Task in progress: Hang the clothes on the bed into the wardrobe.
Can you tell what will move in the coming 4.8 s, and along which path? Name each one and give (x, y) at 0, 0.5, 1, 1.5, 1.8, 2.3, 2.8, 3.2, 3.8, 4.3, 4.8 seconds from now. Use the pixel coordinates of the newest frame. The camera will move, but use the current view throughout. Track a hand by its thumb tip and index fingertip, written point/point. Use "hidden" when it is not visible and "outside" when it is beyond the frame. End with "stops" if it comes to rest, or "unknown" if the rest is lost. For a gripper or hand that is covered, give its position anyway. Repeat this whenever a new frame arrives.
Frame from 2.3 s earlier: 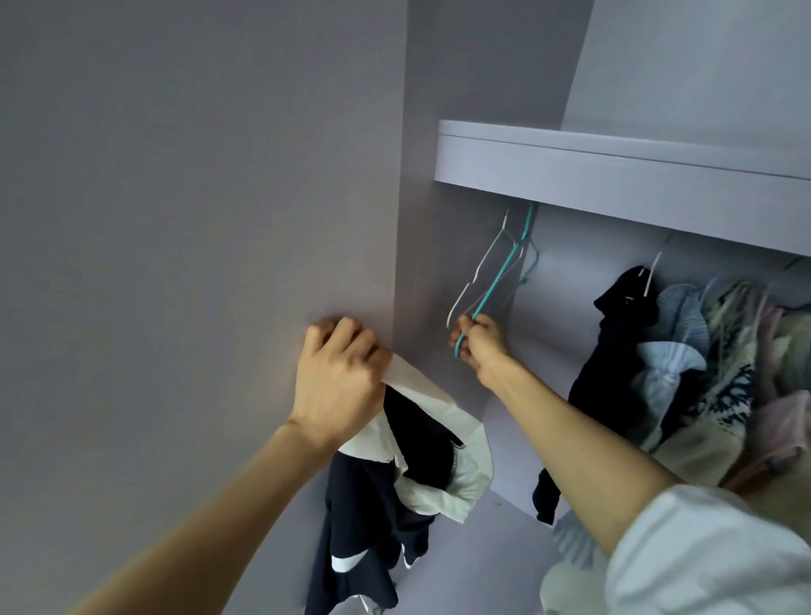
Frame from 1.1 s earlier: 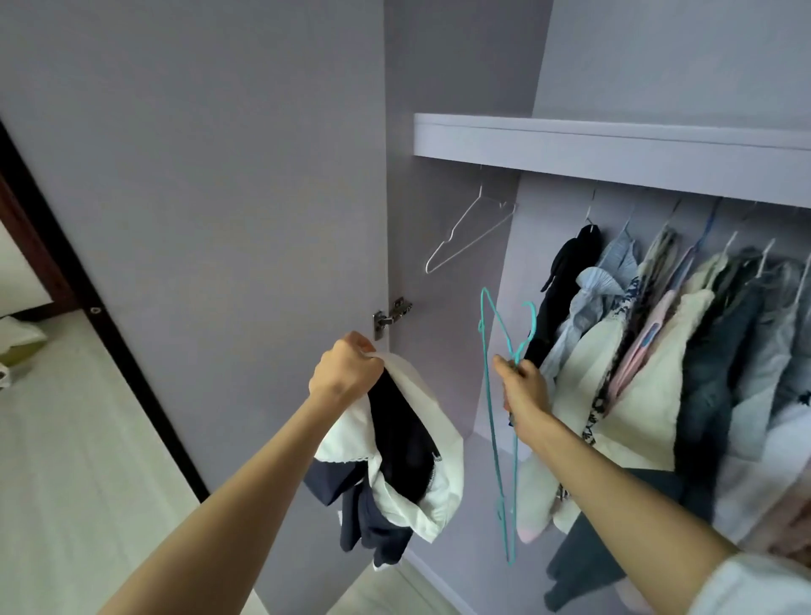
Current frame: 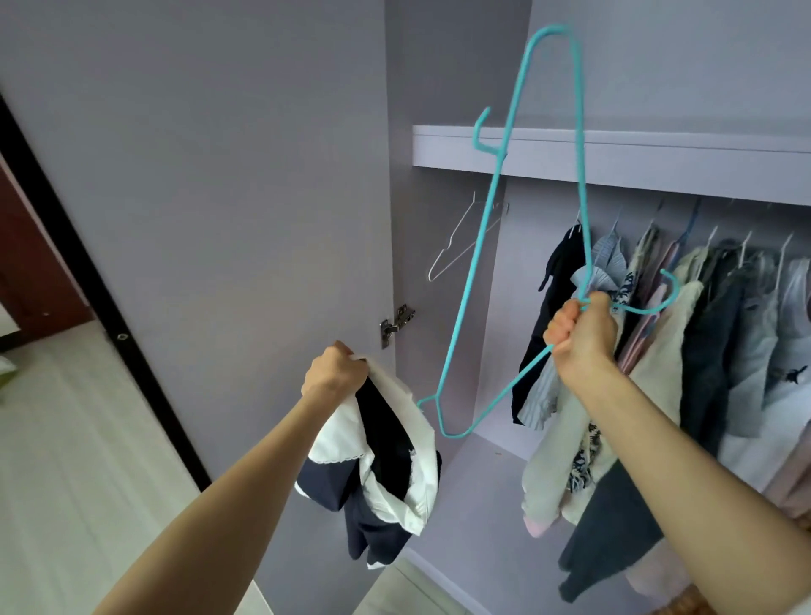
navy top with white collar: (374, 463) (389, 443) (426, 426) (388, 456) (419, 456) (411, 439) (436, 446) (424, 458) (404, 478) (430, 471) (434, 462)
teal plastic hanger: (526, 266) (445, 320) (467, 356) (477, 364) (468, 365) (466, 369) (482, 370) (436, 376) (437, 377) (443, 371) (450, 362)
left hand: (352, 361)/(353, 357) (372, 339)/(387, 330) (331, 380)/(317, 358) (386, 347)/(398, 352) (353, 355)/(350, 366) (305, 363)/(309, 355) (316, 345)/(316, 337) (360, 348)/(357, 331) (394, 364)/(391, 363) (392, 351)/(396, 336) (396, 358)/(410, 339)
right hand: (579, 295)/(577, 315) (508, 334)/(503, 345) (510, 300)/(505, 317) (526, 354)/(515, 352) (536, 342)/(533, 342) (521, 347)/(520, 341) (515, 330)/(510, 331) (447, 339)/(441, 357) (449, 359)/(450, 362) (508, 370)/(487, 363) (542, 366)/(544, 361)

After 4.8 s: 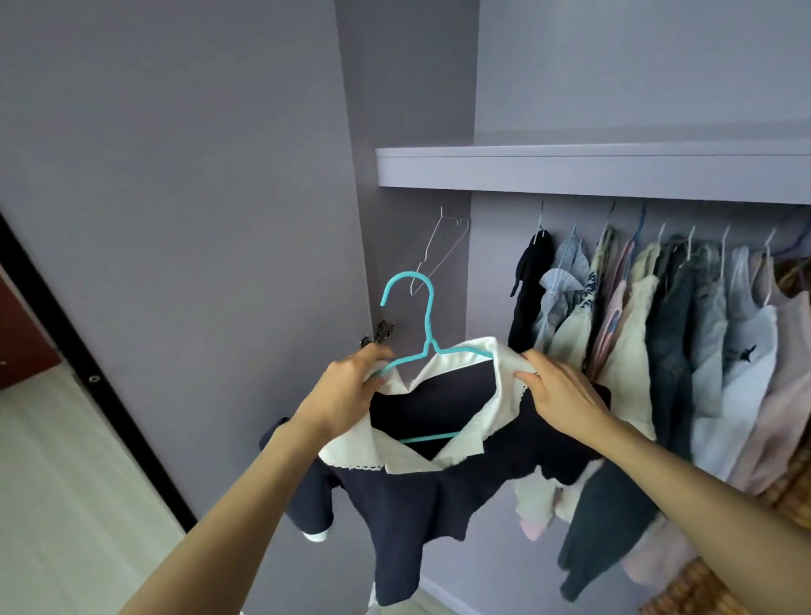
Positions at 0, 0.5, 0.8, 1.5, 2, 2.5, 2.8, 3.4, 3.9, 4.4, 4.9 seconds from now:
navy top with white collar: (424, 476) (464, 480) (447, 476) (434, 461) (502, 448) (467, 360) (487, 322) (501, 302) stops
teal plastic hanger: (431, 374) (462, 382) (455, 371) (448, 367) (469, 323) (479, 252) (503, 226) (502, 235) stops
left hand: (379, 375)/(391, 355) (395, 354)/(397, 319) (450, 350)/(443, 366) (447, 349)/(449, 354) (421, 325)/(420, 310) (419, 244)/(421, 199) (452, 232)/(453, 180) (427, 272)/(430, 225) (302, 465)/(295, 438) outside unknown
right hand: (519, 370)/(521, 365) (554, 386)/(559, 383) (543, 383)/(544, 375) (557, 424)/(550, 397) (521, 375)/(530, 394) (495, 306)/(500, 308) (502, 273)/(508, 274) (473, 308)/(480, 283) (361, 451)/(352, 446) outside unknown

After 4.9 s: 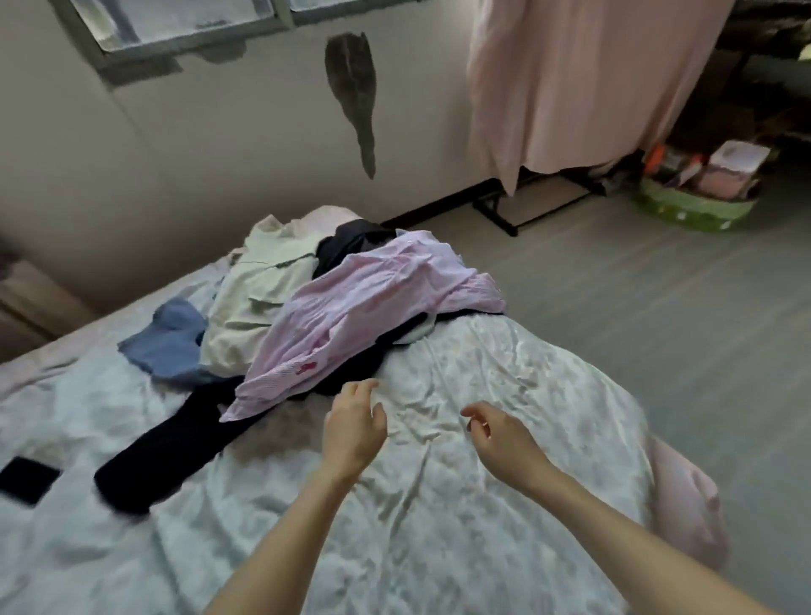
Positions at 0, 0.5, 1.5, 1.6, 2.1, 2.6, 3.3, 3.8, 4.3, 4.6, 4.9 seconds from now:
pink striped shirt: (361, 311) (361, 311) (531, 360) (617, 376) outside hidden hidden hidden hidden hidden hidden
left hand: (375, 403)/(373, 378) (292, 390)/(275, 355) (552, 414)/(480, 320) (595, 424)/(542, 346) unknown
right hand: (474, 416)/(459, 410) (385, 369)/(376, 361) (593, 310)/(598, 332) (758, 302)/(731, 317) unknown

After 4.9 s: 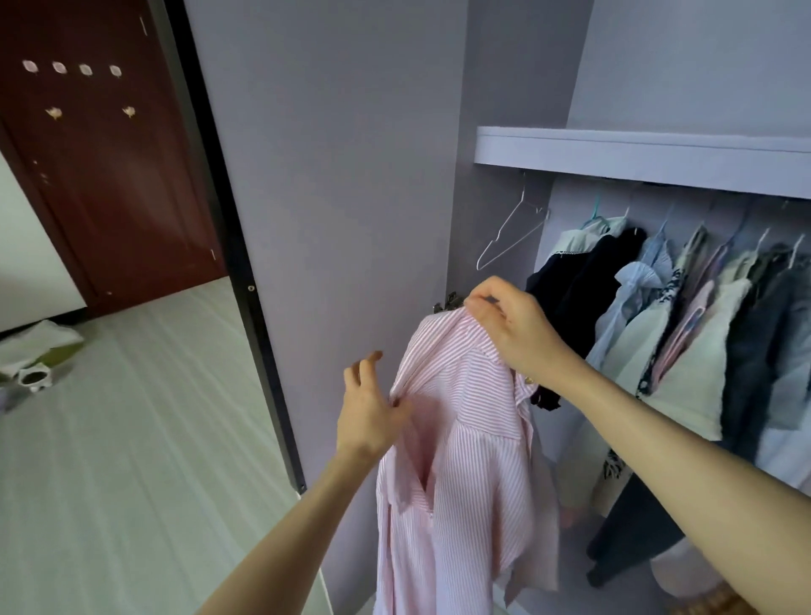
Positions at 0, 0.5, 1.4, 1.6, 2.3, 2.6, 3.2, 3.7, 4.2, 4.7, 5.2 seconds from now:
pink striped shirt: (463, 463) (514, 450) (435, 365) (437, 350) (443, 356) (453, 402) (519, 477) (524, 444) (497, 391) (507, 393) (537, 403)
white wire hanger: (512, 231) (512, 231) (512, 231) (512, 231) (523, 227) (545, 277) (540, 323) (591, 289) (523, 377) (531, 363) (623, 338)
left hand: (405, 398)/(383, 353) (436, 332)/(431, 335) (423, 266)/(430, 269) (429, 257)/(434, 265) (433, 268)/(436, 274) (443, 313)/(449, 318) (527, 354)/(539, 361) (557, 329)/(564, 343) (534, 289)/(547, 271) (521, 291)/(534, 274) (458, 286)/(478, 278)
right hand: (465, 300)/(466, 312) (587, 345)/(609, 357) (518, 269)/(508, 263) (492, 257)/(489, 254) (486, 259)/(489, 255) (527, 340)/(526, 338) (594, 450)/(593, 453) (646, 292)/(623, 298) (562, 334)/(563, 351) (572, 313)/(570, 336) (610, 291)/(618, 310)

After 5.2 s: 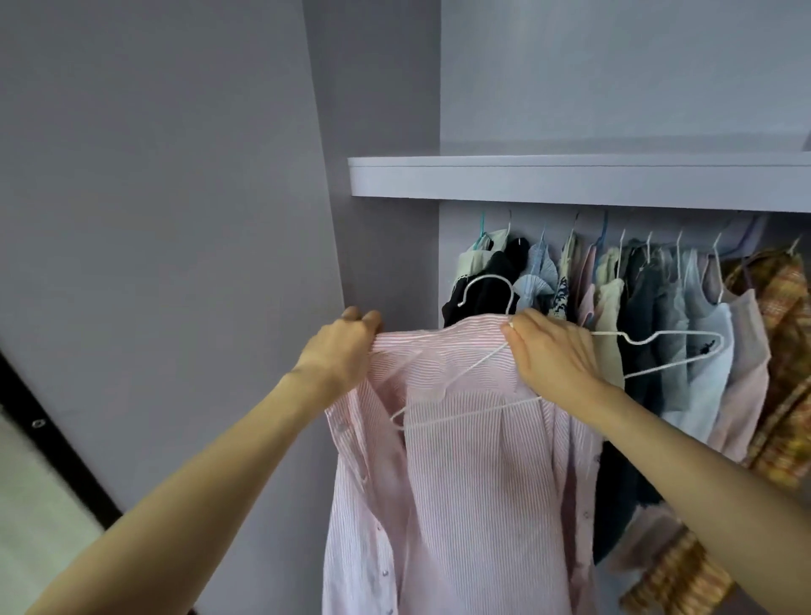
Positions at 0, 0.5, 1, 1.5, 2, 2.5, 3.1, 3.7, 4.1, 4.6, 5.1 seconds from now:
pink striped shirt: (463, 463) (443, 457) (428, 459) (448, 467) (460, 447) (468, 443) (444, 440) (462, 466) (467, 490) (494, 486) (527, 477)
white wire hanger: (532, 368) (494, 377) (507, 394) (503, 386) (483, 365) (464, 341) (478, 338) (459, 374) (458, 394) (518, 357) (587, 353)
left hand: (354, 343)/(375, 328) (424, 361)/(422, 351) (409, 356)/(427, 350) (408, 356)/(421, 351) (401, 338)/(422, 318) (390, 312)/(402, 296) (394, 332)/(417, 318) (369, 319)/(390, 301) (413, 342)/(419, 348) (366, 383)/(332, 348) (356, 345)/(365, 357)
right hand: (511, 324)/(521, 340) (480, 323)/(491, 351) (502, 369)/(477, 355) (552, 348)/(543, 332) (635, 335)/(622, 312) (639, 305)/(608, 284) (496, 306)/(490, 281) (461, 301)/(452, 319) (457, 323)/(448, 344) (527, 281)/(514, 294) (604, 282)/(594, 298)

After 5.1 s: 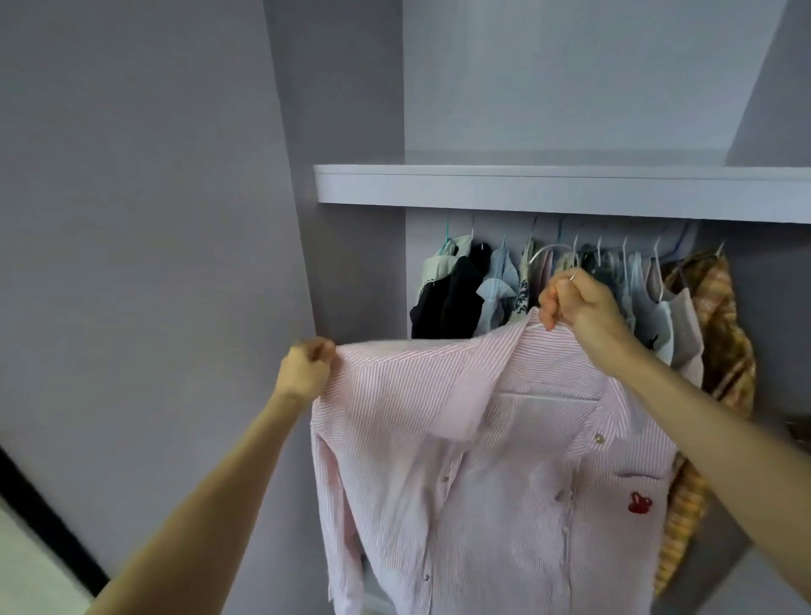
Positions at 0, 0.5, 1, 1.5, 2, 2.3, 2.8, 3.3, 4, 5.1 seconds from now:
navy top with white collar: (433, 294) (433, 294) (433, 294) (433, 294) (433, 294) (433, 294) (433, 294) (433, 294) (425, 308) (444, 364)
pink striped shirt: (494, 469) (504, 469) (440, 461) (450, 469) (396, 388) (384, 338) (390, 335) (383, 348) (374, 330) (399, 375)
white wire hanger: (545, 349) (510, 342) (439, 342) (402, 358) (398, 265) (402, 223) (407, 229) (396, 232) (396, 232) hidden
left hand: (327, 350)/(336, 362) (456, 342)/(449, 326) (387, 324)/(385, 331) (343, 337)/(339, 314) (322, 279)/(331, 252) (350, 243)/(355, 193) (359, 238)/(365, 185) (371, 290)/(374, 266) (356, 321)/(365, 296) (233, 581)/(220, 551)
right hand: (559, 283)/(550, 298) (511, 272)/(499, 287) (545, 368)/(567, 385) (473, 366)/(483, 383) (412, 301)/(412, 310) (402, 267)/(403, 271) (396, 271)/(396, 272) (392, 300)/(384, 304) (408, 305)/(409, 296) (328, 542)/(311, 550)

